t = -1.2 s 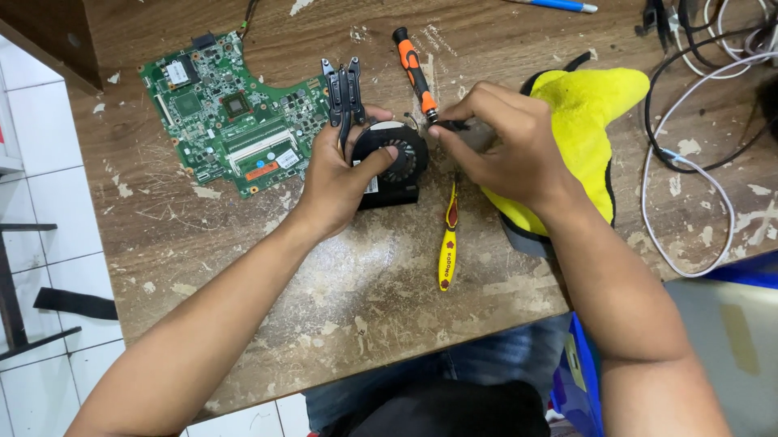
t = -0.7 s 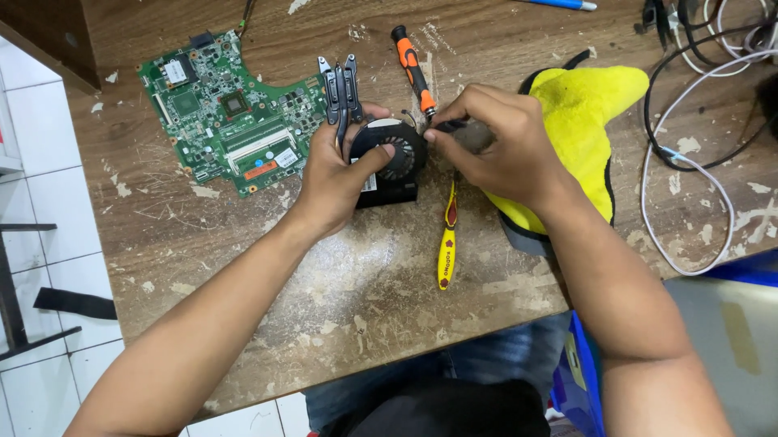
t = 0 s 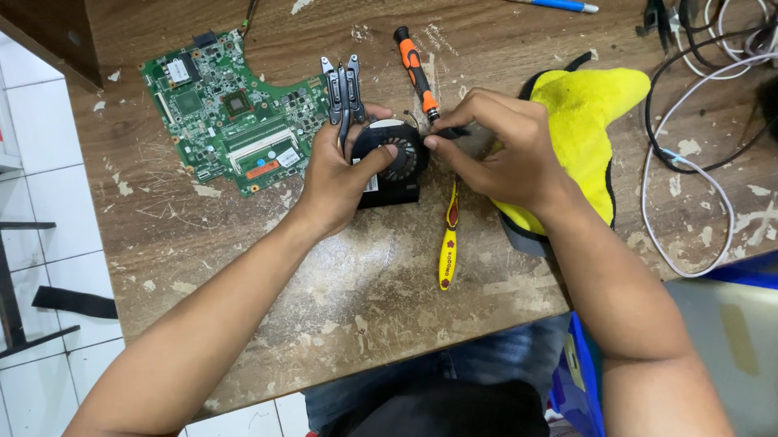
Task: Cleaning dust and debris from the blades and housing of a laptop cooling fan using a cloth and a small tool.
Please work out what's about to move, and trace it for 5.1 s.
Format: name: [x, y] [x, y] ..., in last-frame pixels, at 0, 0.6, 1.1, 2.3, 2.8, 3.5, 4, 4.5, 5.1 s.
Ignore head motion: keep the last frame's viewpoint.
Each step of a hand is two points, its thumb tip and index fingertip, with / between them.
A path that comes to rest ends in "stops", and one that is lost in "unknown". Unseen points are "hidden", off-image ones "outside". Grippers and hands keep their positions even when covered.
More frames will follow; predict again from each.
small black cleaning brush: [459, 134] [459, 131] [454, 138] [473, 120] [456, 133] [455, 132] [455, 140] [471, 113] [453, 135]
right hand: [426, 136]/[436, 130] [427, 140]/[445, 132] [428, 140]/[431, 134] [438, 121]/[454, 116] [424, 145]/[432, 140] [423, 139]/[430, 135] [426, 145]/[435, 143] [437, 121]/[451, 115] [420, 146]/[430, 136]

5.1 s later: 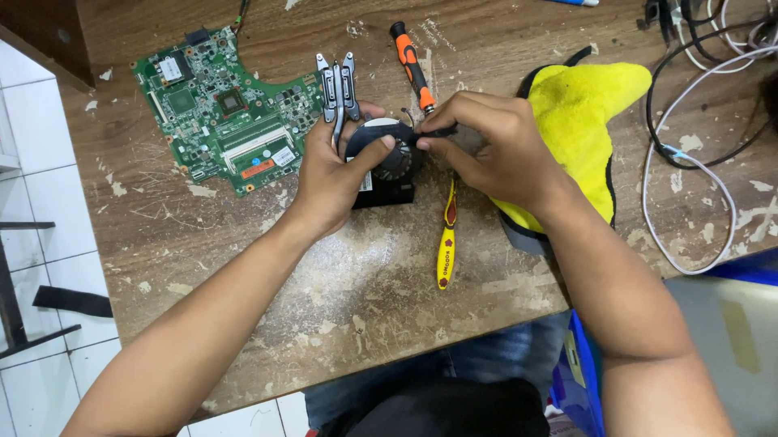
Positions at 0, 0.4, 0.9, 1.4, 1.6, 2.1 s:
small black cleaning brush: [450, 132] [450, 135] [464, 114] [451, 138] [452, 129] [452, 131]
right hand: [416, 144]/[427, 134] [421, 143]/[424, 137] [427, 120]/[447, 111] [421, 144]/[433, 136] [426, 136]/[434, 129] [419, 142]/[431, 130]

